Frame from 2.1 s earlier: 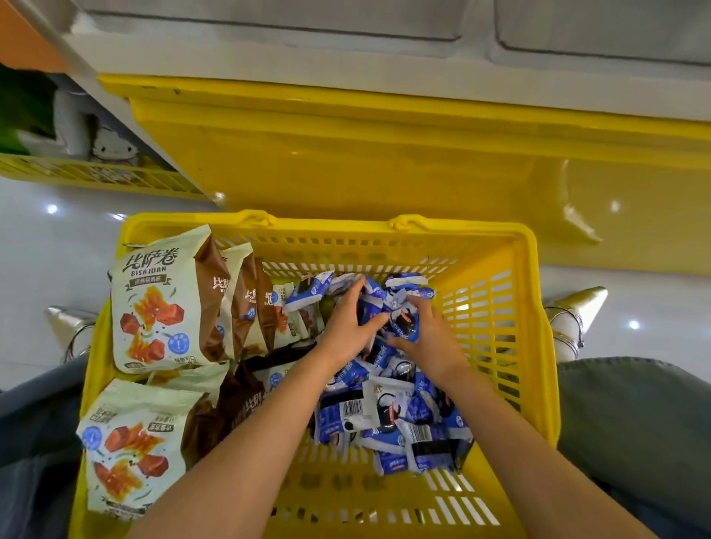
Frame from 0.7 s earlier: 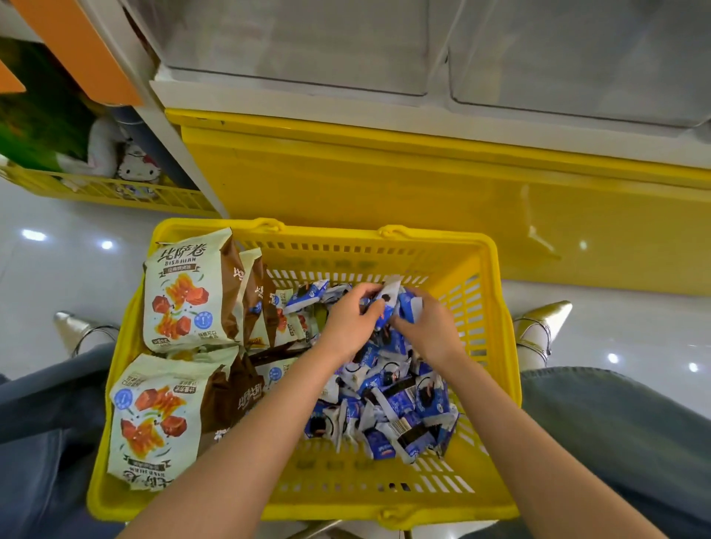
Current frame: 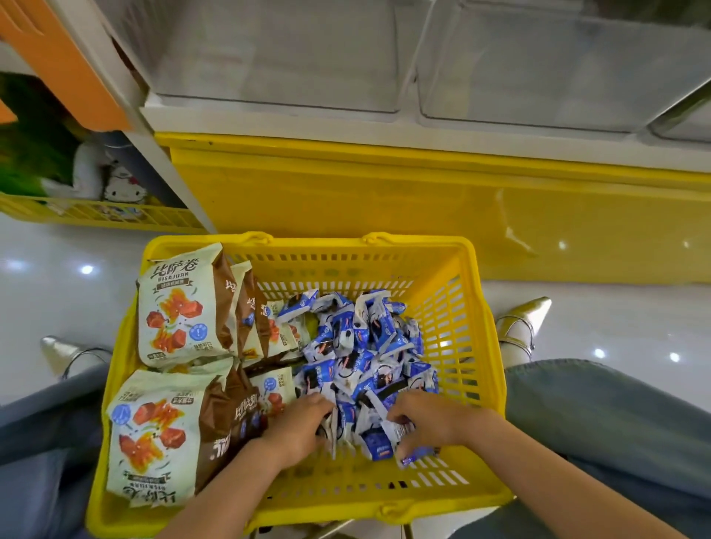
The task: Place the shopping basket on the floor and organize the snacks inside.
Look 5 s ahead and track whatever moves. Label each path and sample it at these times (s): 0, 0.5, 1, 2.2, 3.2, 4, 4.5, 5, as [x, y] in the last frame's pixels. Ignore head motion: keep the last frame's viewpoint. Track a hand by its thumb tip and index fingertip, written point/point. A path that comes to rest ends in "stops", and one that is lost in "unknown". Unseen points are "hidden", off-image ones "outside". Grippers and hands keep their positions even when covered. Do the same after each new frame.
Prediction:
bunch of small blue and white snack packets: [367, 372] [365, 370] [365, 370] [364, 363] [362, 366] [363, 362] stops
left hand: [328, 432]/[339, 397] [348, 391]/[330, 344] [348, 402]/[341, 375] [391, 454]/[383, 423] [317, 292]/[313, 289] [318, 315]/[297, 294] [331, 314]/[336, 332] [360, 422]/[336, 391]
right hand: [391, 451]/[401, 434] [381, 428]/[375, 366] [375, 389]/[382, 357] [392, 391]/[422, 360] [405, 378]/[407, 340] [405, 374]/[427, 347] [380, 427]/[404, 393] [371, 435]/[387, 387]

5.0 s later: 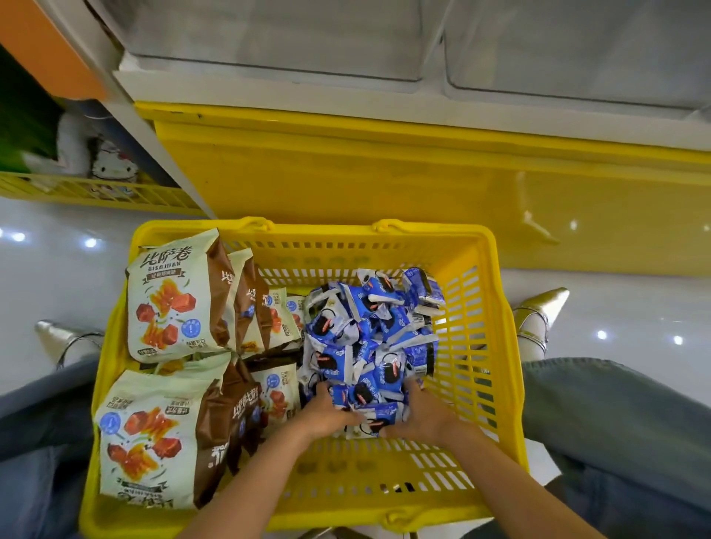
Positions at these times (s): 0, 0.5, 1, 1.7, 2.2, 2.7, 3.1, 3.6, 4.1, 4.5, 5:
bunch of small blue and white snack packets: [369, 350] [373, 353] [372, 351] [371, 353] [370, 344] [361, 352] [321, 415] [380, 341] [385, 340] [375, 353] [379, 348]
small blue and white cookie packet: hidden hidden hidden hidden hidden [351, 359] [241, 352] [164, 352] [177, 332] [315, 370] [357, 370]
left hand: [365, 417]/[340, 383] [385, 378]/[346, 339] [375, 292]/[333, 269] [96, 326]/[86, 301] [108, 331]/[131, 330] [68, 327]/[79, 307] [266, 359]/[254, 322] [179, 357]/[164, 315] [195, 338]/[172, 310] [326, 378]/[314, 368] [368, 393]/[368, 357]
right hand: [376, 430]/[393, 379] [392, 393]/[391, 363] [414, 275]/[423, 269] [305, 358]/[296, 321] [321, 369]/[311, 331] [346, 375]/[344, 342] [259, 339]/[235, 346] [319, 371]/[294, 346] [304, 382]/[305, 366] [359, 383]/[376, 376] [398, 363]/[379, 337]

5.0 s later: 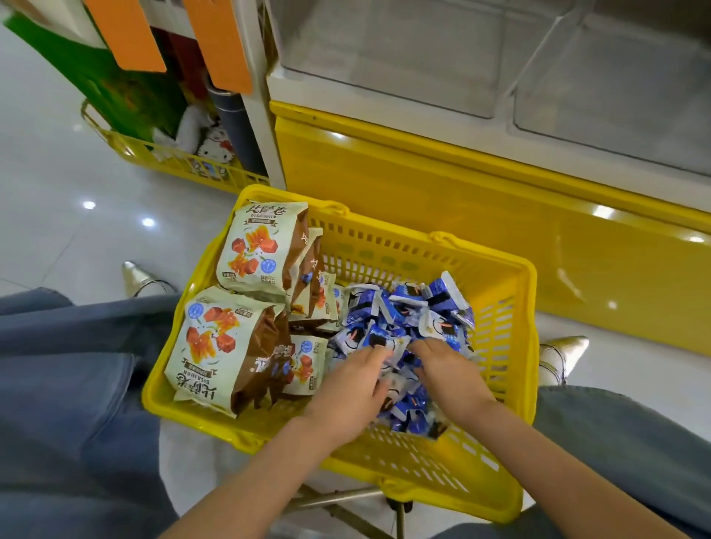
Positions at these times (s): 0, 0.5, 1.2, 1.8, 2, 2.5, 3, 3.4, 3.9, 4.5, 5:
bunch of small blue and white snack packets: [405, 345] [406, 346] [411, 347] [403, 349] [392, 354] [388, 355] [408, 357] [400, 351] stops
small blue and white cookie packet: hidden hidden hidden [346, 327] [352, 329] [319, 321] [331, 317] [331, 333] [363, 364] hidden hidden
left hand: [392, 374]/[396, 345] [183, 295]/[189, 287] [184, 290]/[196, 289] [176, 282]/[180, 268] [243, 287]/[255, 276] [327, 316]/[322, 296] [336, 314]/[333, 300] [338, 332]/[336, 314] [367, 373]/[353, 361] [319, 348]/[335, 327] [209, 313]/[195, 290]
right hand: [420, 363]/[407, 336] [335, 354]/[330, 328] [339, 349]/[333, 332] [340, 328]/[354, 326] [351, 321]/[370, 327] [361, 281]/[362, 274] [359, 325]/[359, 281] [364, 318]/[356, 278] [407, 380]/[410, 323] [378, 378]/[372, 351] [374, 396]/[370, 372]

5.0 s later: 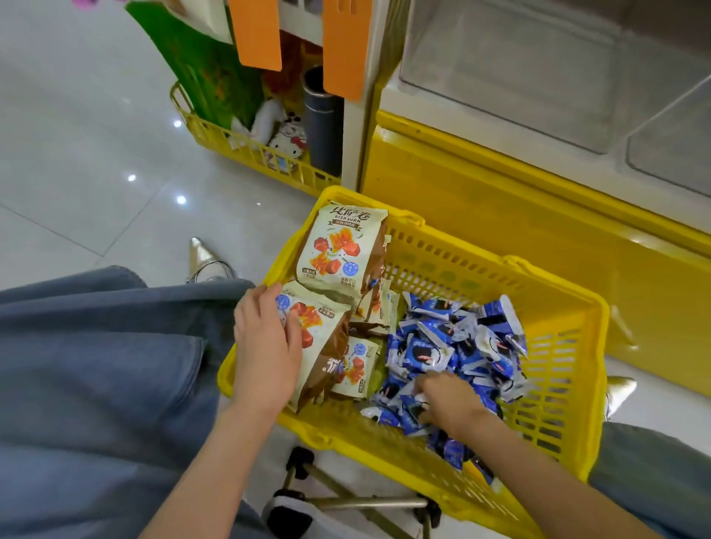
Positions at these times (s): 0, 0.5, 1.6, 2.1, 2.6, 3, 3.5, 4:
bunch of small blue and white snack packets: [453, 367] [458, 397] [465, 362] [462, 374] [453, 377] [454, 380] [463, 379] [451, 390]
small blue and white cookie packet: hidden [399, 353] [419, 341] hidden hidden hidden hidden hidden
left hand: [289, 306]/[276, 282] [412, 350]/[413, 320] [426, 343]/[411, 327] [462, 366]/[460, 365] [427, 302]/[416, 295] [447, 316]/[443, 300] [458, 318]/[462, 304] [316, 316]/[297, 280]
right hand: [421, 408]/[416, 384] [405, 351]/[398, 321] [400, 394]/[411, 387] [498, 352]/[506, 349] [503, 319]/[500, 311] [488, 347]/[483, 312] [497, 337]/[501, 313] [362, 247]/[378, 241]

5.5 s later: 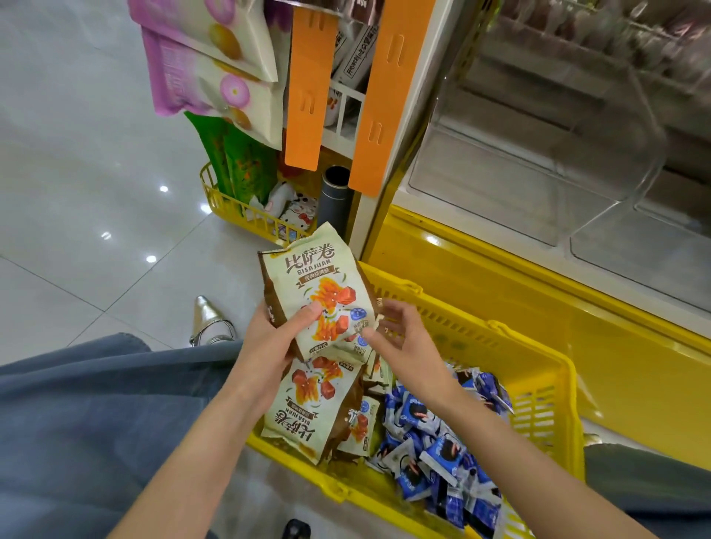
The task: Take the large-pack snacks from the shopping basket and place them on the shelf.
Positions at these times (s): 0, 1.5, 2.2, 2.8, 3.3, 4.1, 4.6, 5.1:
green and brown pizza roll snack bag: [319, 295] [481, 309] [614, 193] [595, 139] [587, 141] [709, 232] outside [691, 173]
green and brown pizza roll snack bag: [314, 398] [616, 329] outside [656, 144] [646, 142] [638, 143] stops
left hand: [319, 308]/[309, 288] [548, 330]/[479, 287] [642, 189]/[603, 164] [606, 119]/[565, 128] [600, 119]/[565, 121] outside outside/[685, 230] [689, 225]/[671, 235]
right hand: [358, 328]/[372, 299] [676, 326]/[598, 316] outside [643, 140]/[651, 150] [625, 147]/[645, 147] outside outside [694, 163]/outside

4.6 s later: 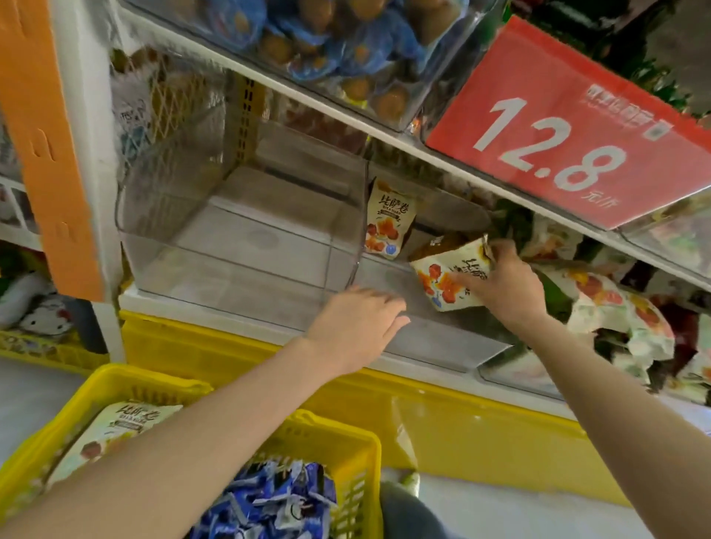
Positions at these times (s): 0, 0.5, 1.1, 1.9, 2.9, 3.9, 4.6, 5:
green and brown pizza roll snack bag: [453, 273] [432, 243] [431, 239] [438, 241] stops
green and brown pizza roll snack bag: [111, 439] [111, 439] [111, 439] [111, 439] [111, 439] [130, 454] [154, 460] [259, 429]
left hand: [411, 311]/[402, 311] [400, 308]/[396, 315] [394, 312]/[396, 314] [259, 432]/[264, 418] outside outside outside [112, 414]/[102, 386]
right hand: [450, 271]/[485, 246] [429, 237]/[441, 210] [433, 234]/[437, 200] [349, 444]/[360, 401] outside [127, 450]/[164, 438] [124, 457]/[146, 451] [239, 427]/[264, 406]

